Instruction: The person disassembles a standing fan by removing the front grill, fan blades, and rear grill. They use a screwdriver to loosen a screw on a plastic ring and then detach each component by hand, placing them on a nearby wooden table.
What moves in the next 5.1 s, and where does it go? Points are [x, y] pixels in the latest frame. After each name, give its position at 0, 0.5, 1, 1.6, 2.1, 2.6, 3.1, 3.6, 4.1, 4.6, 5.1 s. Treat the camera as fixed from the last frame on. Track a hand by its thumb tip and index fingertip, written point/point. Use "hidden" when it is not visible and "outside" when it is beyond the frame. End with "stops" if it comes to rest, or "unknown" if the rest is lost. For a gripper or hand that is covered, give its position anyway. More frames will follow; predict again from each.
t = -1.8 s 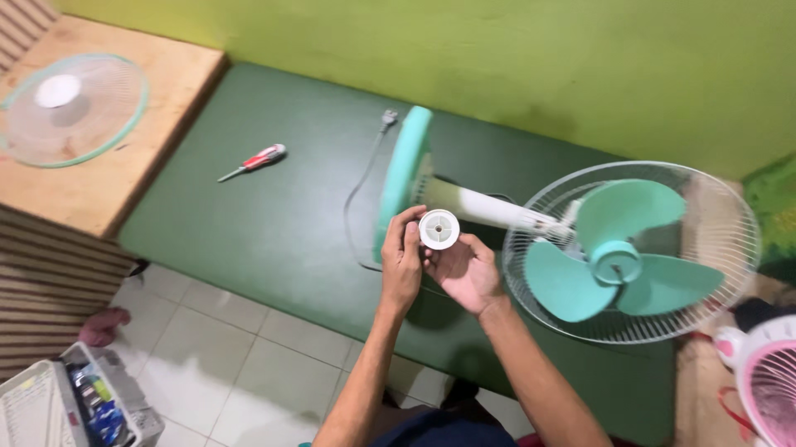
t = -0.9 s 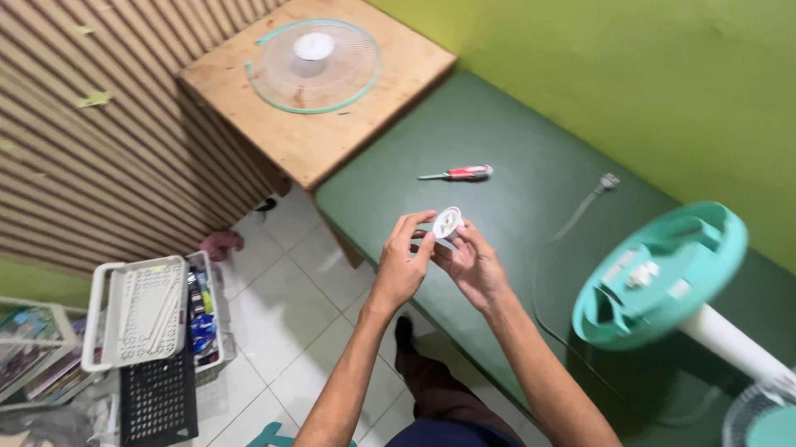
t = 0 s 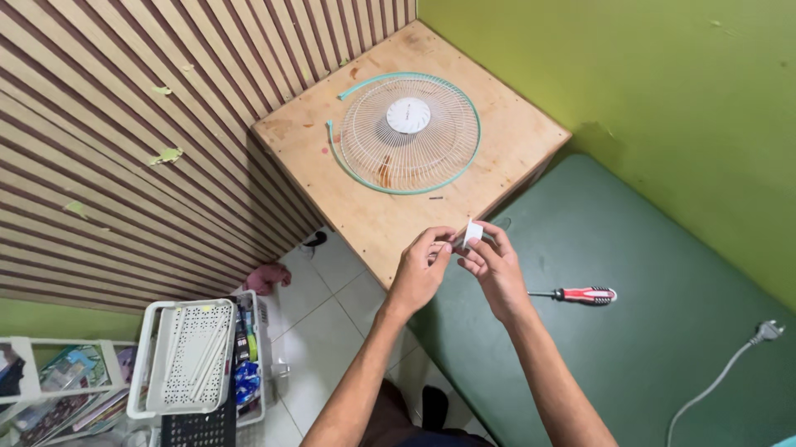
white blade cap: [471, 233] [451, 149] [415, 120] [406, 114] [410, 111] [410, 111] [410, 111] [410, 111] hidden hidden hidden
left hand: [448, 246]/[452, 232] [410, 154]/[415, 140] [386, 123]/[386, 106] [389, 154]/[386, 128] [391, 152]/[386, 124] [405, 135]/[407, 119] [495, 196]/[515, 185] [649, 381]/[696, 389] outside outside outside
right hand: [476, 241]/[475, 224] [451, 159]/[458, 150] [412, 130]/[425, 127] [405, 128]/[421, 118] [405, 131]/[427, 123] [455, 146]/[456, 146] [566, 222]/[573, 217] outside outside outside outside

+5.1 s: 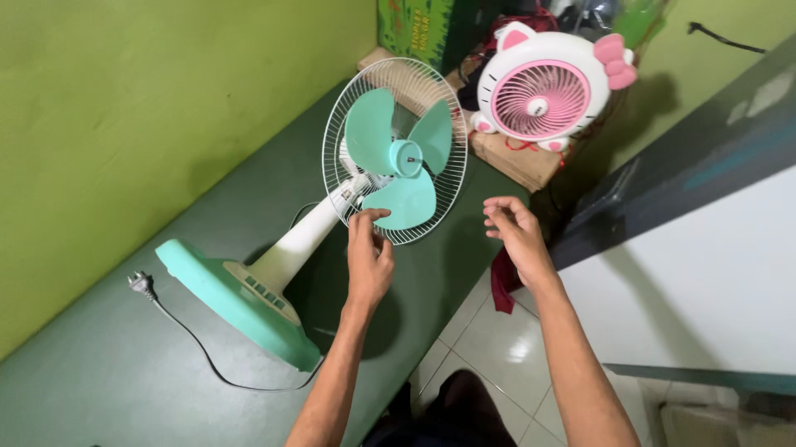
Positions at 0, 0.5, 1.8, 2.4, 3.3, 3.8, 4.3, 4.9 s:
teal and white fan body with rear grill: [311, 231] [311, 231] [311, 231] [311, 231] [288, 238] stops
left hand: [383, 244]/[386, 215] [382, 193]/[379, 184] [409, 161]/[382, 154] [409, 161]/[387, 161] [335, 208]/[323, 198] [336, 211]/[330, 216] [333, 209]/[328, 216] [329, 208]/[325, 218]
right hand: [492, 210]/[486, 207] [439, 140]/[436, 131] [411, 159]/[399, 136] [408, 156]/[400, 134] [415, 182]/[401, 133] [413, 182]/[403, 133] [412, 175]/[404, 131] [412, 181]/[393, 136]

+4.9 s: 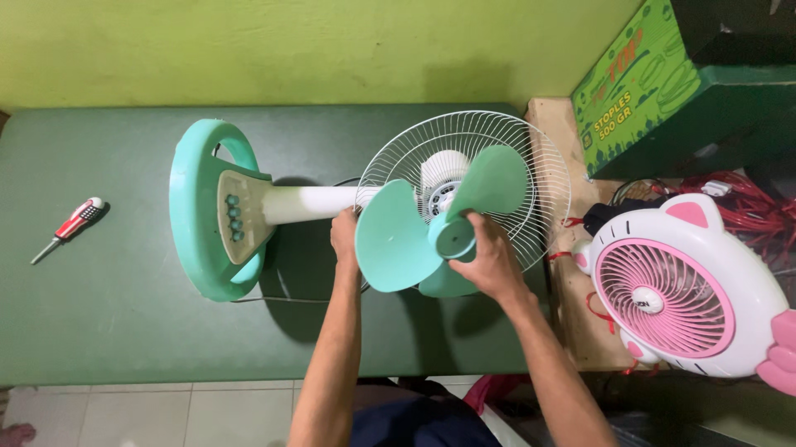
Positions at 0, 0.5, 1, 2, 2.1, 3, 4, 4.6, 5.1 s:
teal three-blade fan propeller: [454, 237] [408, 232] [208, 278] outside outside outside outside outside outside
teal and white fan body with rear grill: [326, 202] [303, 206] [403, 199] stops
left hand: [372, 213]/[364, 216] [281, 238]/[313, 226] [36, 394]/[80, 355] outside outside outside outside outside outside
right hand: [448, 259]/[464, 209] [406, 264]/[409, 209] [249, 286]/[281, 235] outside outside outside outside outside outside

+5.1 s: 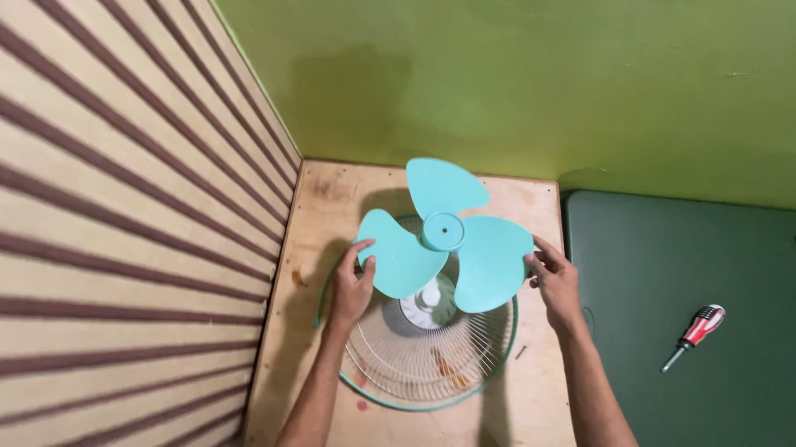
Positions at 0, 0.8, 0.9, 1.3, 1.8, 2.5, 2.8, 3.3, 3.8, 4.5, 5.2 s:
teal three-blade fan propeller: [443, 231] [441, 214] [446, 206] [446, 206] [446, 206] hidden hidden hidden hidden hidden hidden
left hand: [373, 256]/[371, 238] [380, 231]/[366, 218] [381, 230]/[359, 212] [512, 282]/[521, 261] outside outside outside outside outside outside outside
right hand: [526, 256]/[529, 236] [523, 236]/[529, 224] [537, 245]/[537, 237] [633, 301]/[619, 293] outside outside outside outside outside outside outside

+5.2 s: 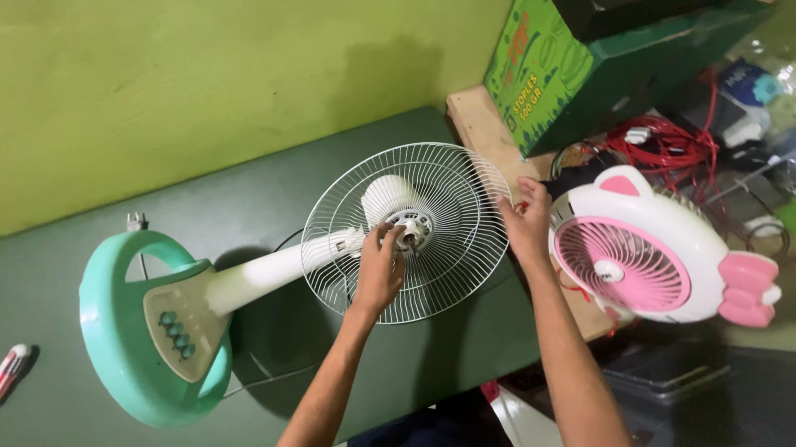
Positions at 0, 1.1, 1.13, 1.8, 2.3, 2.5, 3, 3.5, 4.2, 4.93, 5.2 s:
left hand: [396, 257]/[401, 227] [409, 247]/[402, 227] [410, 248]/[401, 228] [410, 251]/[400, 232] [417, 253]/[390, 238] [413, 254]/[400, 230] [412, 250]/[395, 245] [412, 244]/[397, 242] [425, 236]/[396, 247] [414, 247]/[393, 229] [421, 234]/[394, 242]
right hand: [500, 200]/[522, 182] [479, 191]/[467, 190] stops

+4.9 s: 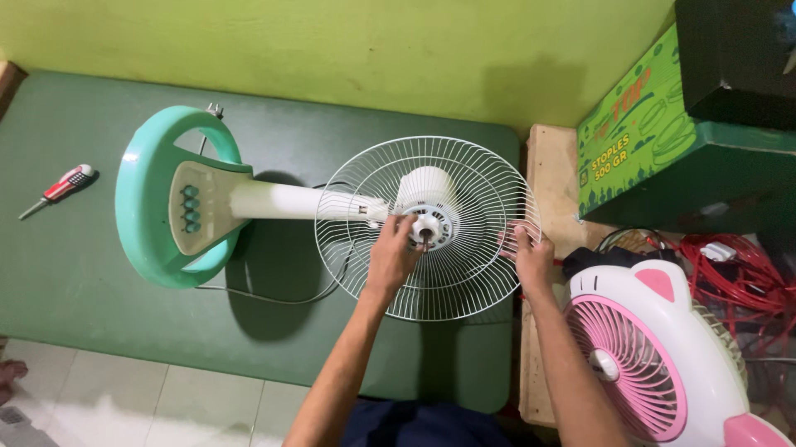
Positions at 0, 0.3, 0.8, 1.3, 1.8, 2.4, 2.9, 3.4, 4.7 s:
white rear grill lock nut: [425, 230] [425, 230] [425, 230] [430, 229] [433, 226] [430, 227] [417, 220] [409, 221] [416, 228]
left hand: [425, 246]/[414, 221] [439, 238]/[411, 233] [429, 237]/[412, 226] [426, 246]/[422, 215] [441, 238]/[422, 210] [428, 240]/[424, 214] [415, 237]/[401, 214] [397, 229]/[391, 224] [330, 228]/[330, 198]
right hand: [518, 226]/[509, 222] [518, 227]/[509, 223] [518, 228]/[509, 224] [521, 229]/[513, 225] [523, 230]/[514, 226] [517, 231]/[510, 227] [516, 226]/[512, 224] [510, 230]/[528, 226] [411, 243]/[438, 215]

